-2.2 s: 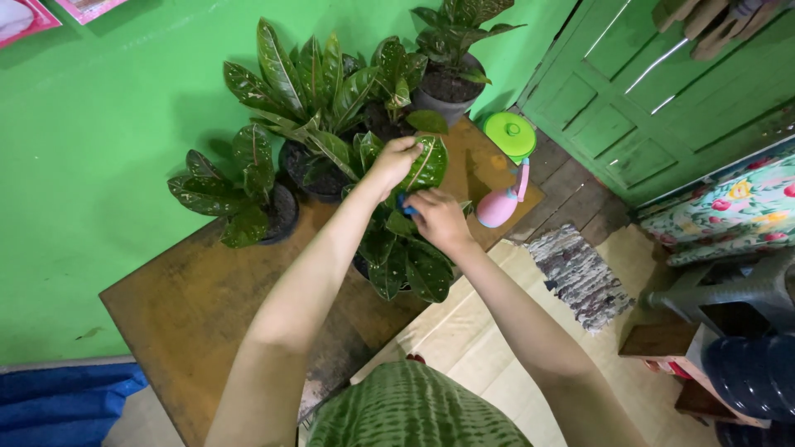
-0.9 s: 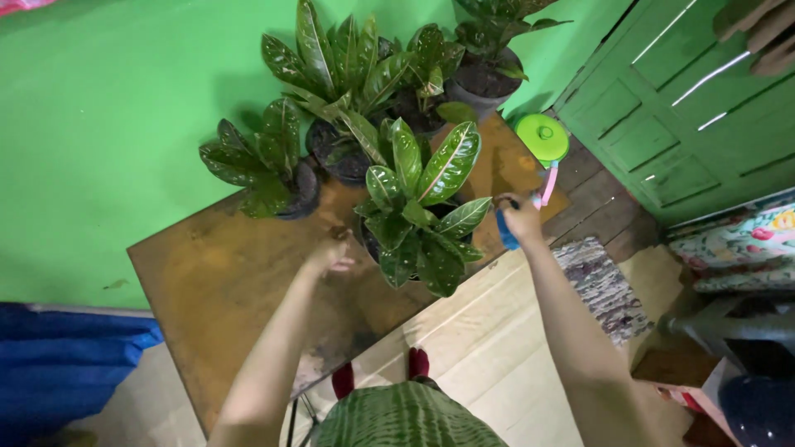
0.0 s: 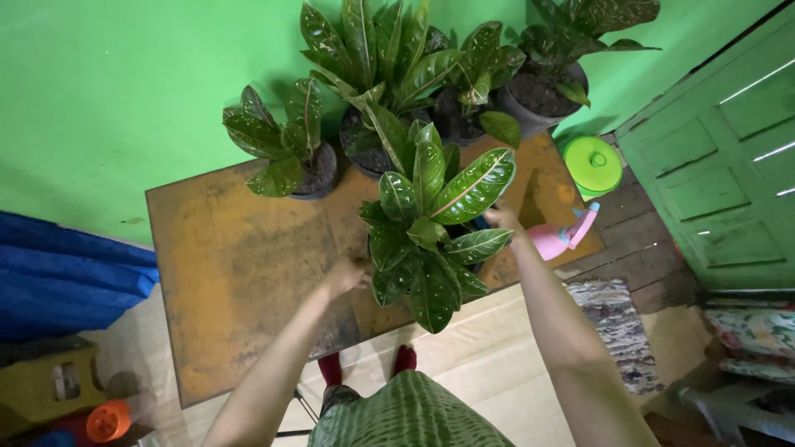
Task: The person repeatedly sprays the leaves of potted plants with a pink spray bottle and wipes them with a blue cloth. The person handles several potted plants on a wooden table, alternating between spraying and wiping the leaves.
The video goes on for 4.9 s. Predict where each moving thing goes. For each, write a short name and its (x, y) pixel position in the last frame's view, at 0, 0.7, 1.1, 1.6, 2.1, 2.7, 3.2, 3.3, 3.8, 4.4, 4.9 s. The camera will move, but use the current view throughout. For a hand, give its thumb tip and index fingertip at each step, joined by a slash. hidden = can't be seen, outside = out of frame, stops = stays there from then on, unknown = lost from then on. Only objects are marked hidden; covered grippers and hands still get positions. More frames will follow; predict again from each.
blue cloth: (479, 223) (498, 267) (496, 298) (484, 316) (568, 308) (595, 281) (579, 283) (590, 288) (665, 324) (499, 362) (478, 307)
pink spray bottle: (555, 238) (555, 238) (555, 238) (555, 238) (555, 238) (607, 244) (597, 262) (606, 272) (668, 331) (444, 394) (447, 324)
speckled-leaf plant in black pot: (425, 236) (427, 222) (445, 222) (443, 228) (453, 236) stops
left hand: (370, 258)/(364, 253) (362, 239)/(351, 244) (338, 235)/(326, 235) (354, 250)/(336, 244) (367, 339)/(375, 353) (548, 272)/(554, 244) (552, 283)/(558, 271) (566, 290)/(574, 280) (527, 216)/(516, 223) (408, 166)/(400, 144) (393, 182)/(385, 167)
right hand: (474, 208)/(483, 194) (487, 235)/(490, 230) (494, 266)/(496, 260) (480, 286)/(486, 276) (578, 282)/(601, 270) (577, 238)/(622, 220) (584, 254)/(611, 241) (601, 263)/(617, 247) (693, 283)/(736, 222) (467, 308)/(466, 246) (439, 246)/(445, 224)

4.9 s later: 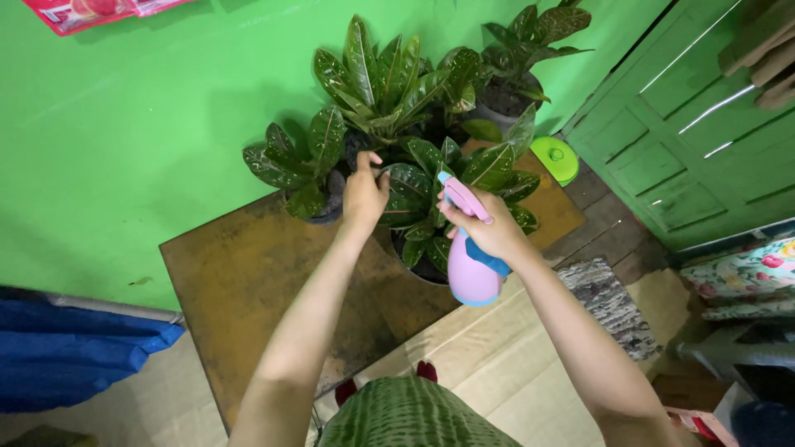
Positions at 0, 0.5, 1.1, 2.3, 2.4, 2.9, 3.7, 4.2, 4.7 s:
blue cloth: (487, 258) (494, 262) (508, 259) (507, 294) (500, 299) (462, 321) (468, 323) (554, 293) (596, 242)
pink spray bottle: (472, 252) (482, 259) (501, 263) (502, 297) (495, 300) (457, 314) (462, 320) (532, 282) (595, 228)
left hand: (387, 178)/(377, 165) (385, 177)/(380, 168) (389, 175)/(383, 165) (392, 174)/(386, 164) (392, 174)/(387, 164) (394, 178)/(389, 168) (393, 173)/(392, 165) (492, 187)/(494, 176) (565, 259)/(564, 247)
right hand: (443, 212)/(443, 196) (451, 206)/(445, 206) (461, 219)/(461, 223) (462, 247)/(462, 250) (459, 252)/(462, 255) (432, 267)/(440, 273) (440, 265)/(447, 278) (536, 228)/(536, 221) (615, 196)/(614, 205)

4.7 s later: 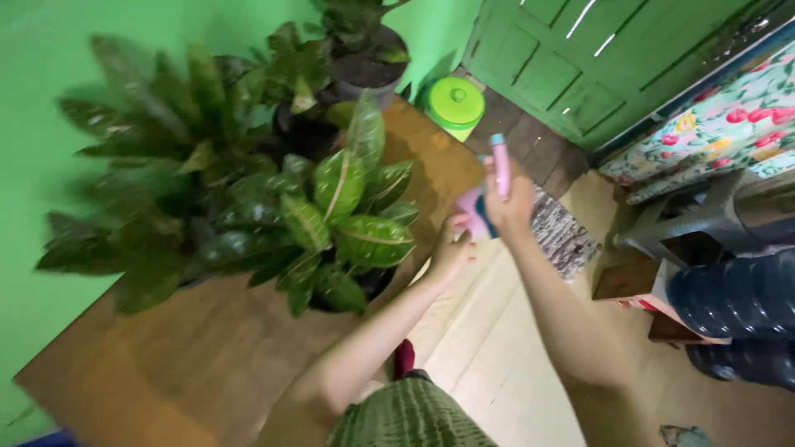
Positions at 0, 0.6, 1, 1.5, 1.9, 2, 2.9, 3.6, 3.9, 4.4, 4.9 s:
blue cloth: (486, 216) (455, 184) (464, 214) (469, 233) (310, 278) (298, 277) (292, 191) (254, 203) (264, 194) (271, 205) (246, 218)
pink spray bottle: (481, 201) (455, 171) (446, 169) stops
left hand: (468, 232)/(465, 217) (459, 204)/(436, 199) (454, 216)/(455, 214) (461, 227)/(478, 228) (309, 266)/(308, 243) (296, 261)/(292, 230) (239, 177)/(226, 160) (191, 163)/(251, 162) (169, 166)/(245, 162) (167, 166)/(239, 163) (182, 167)/(245, 163)
right hand: (487, 163)/(493, 168) (458, 152)/(462, 149) (462, 189)/(485, 151) (439, 259)/(444, 202) (295, 313)/(282, 265) (277, 312)/(263, 267) (292, 202)/(292, 181) (257, 213)/(242, 194) (270, 206)/(254, 186) (276, 215)/(256, 197) (262, 220)/(234, 212)

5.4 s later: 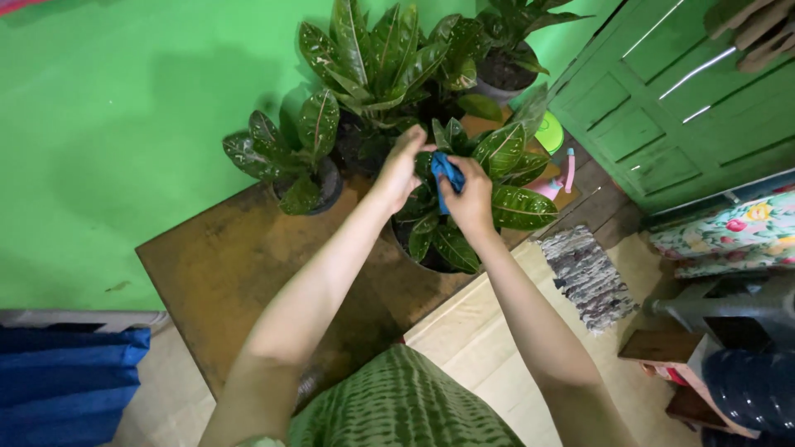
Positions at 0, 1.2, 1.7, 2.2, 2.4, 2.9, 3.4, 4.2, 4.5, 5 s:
blue cloth: (445, 178) (435, 171) (438, 165) (431, 190) (427, 187) (440, 187) (439, 184) (433, 197) (435, 190) (441, 179)
left hand: (415, 127)/(416, 126) (413, 143)/(420, 152) (416, 141)/(418, 153) (408, 140)/(413, 150) (409, 143)/(413, 152) (434, 149)/(425, 157) (432, 147)/(424, 156) (416, 147)/(416, 154) (413, 149)/(412, 156) (422, 150)/(417, 158)
right hand: (442, 178)/(446, 160) (434, 181)/(436, 164) (435, 175)/(432, 157) (437, 194)/(424, 183) (428, 194)/(419, 180) (437, 190)/(438, 174) (438, 185)/(439, 171) (429, 200)/(436, 186) (435, 193)/(438, 179) (440, 183)/(442, 168)

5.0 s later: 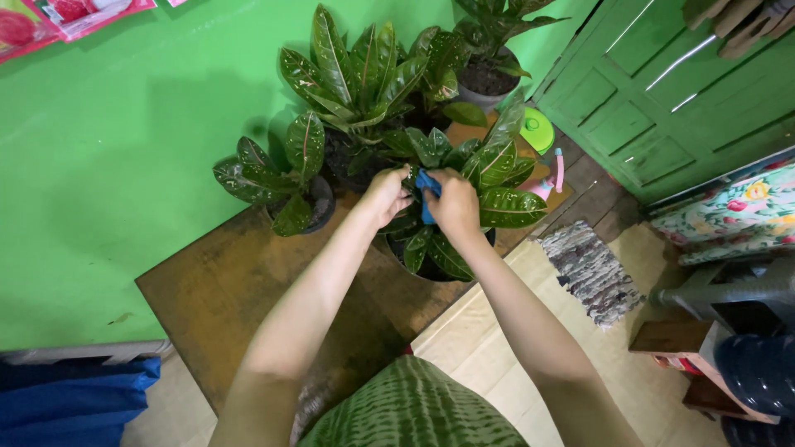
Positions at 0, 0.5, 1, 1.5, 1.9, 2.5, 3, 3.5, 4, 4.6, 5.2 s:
blue cloth: (427, 190) (422, 191) (421, 194) (410, 201) (410, 199) (401, 191) (415, 204) (411, 185) (414, 199) (416, 196) (432, 178)
left hand: (407, 163)/(404, 170) (406, 166)/(407, 172) (407, 164)/(410, 171) (402, 157)/(407, 170) (391, 145)/(411, 165) (381, 140)/(417, 165) (375, 135)/(412, 166) (388, 128)/(415, 160) (386, 125)/(417, 161) (389, 121)/(411, 169) (418, 147)/(418, 167)
right hand: (427, 194)/(428, 179) (422, 193)/(422, 178) (422, 197)/(419, 182) (413, 207)/(402, 191) (416, 204)/(404, 191) (412, 196)/(396, 186) (429, 210)/(417, 204) (415, 194)/(407, 179) (424, 205)/(410, 193) (425, 206)/(415, 191) (439, 185)/(432, 170)

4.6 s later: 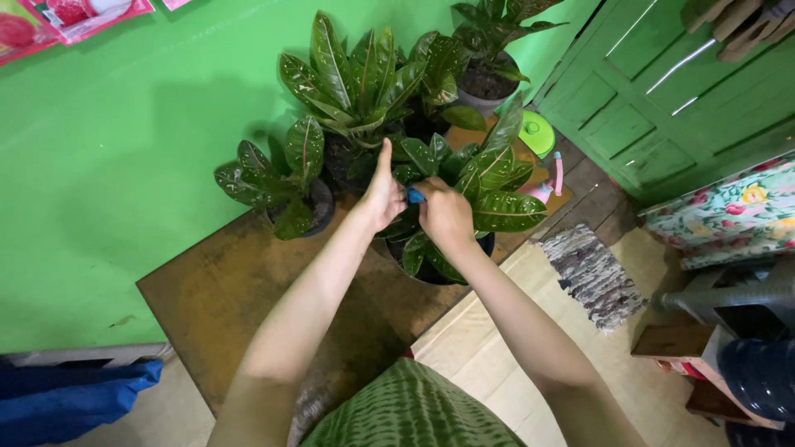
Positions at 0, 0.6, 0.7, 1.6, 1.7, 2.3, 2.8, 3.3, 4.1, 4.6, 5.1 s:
blue cloth: (415, 195) (431, 177) (428, 186) (425, 190) (446, 179) (572, 208) (603, 224) (574, 207) hidden hidden hidden
pink spray bottle: (543, 190) (543, 190) (543, 190) (543, 190) (543, 190) (543, 190) (543, 190) (557, 193) (581, 194) (677, 174) (538, 206)
left hand: (387, 120)/(410, 168) (416, 147)/(417, 166) (408, 165)/(406, 177) (389, 142)/(386, 144) (377, 137)/(372, 126) (454, 181)/(461, 164) (576, 241)/(581, 220) (551, 206)/(549, 185) (638, 217)/(644, 203) (499, 113)/(503, 98) (420, 149)/(419, 142)
right hand: (424, 205)/(414, 190) (438, 184)/(430, 169) (436, 193)/(428, 180) (424, 192)/(418, 176) (442, 177)/(440, 156) (575, 204)/(572, 177) (607, 193)/(602, 204) (562, 207)/(572, 184) (579, 177)/(589, 167) (720, 129)/(721, 115) (528, 151)/(529, 158)

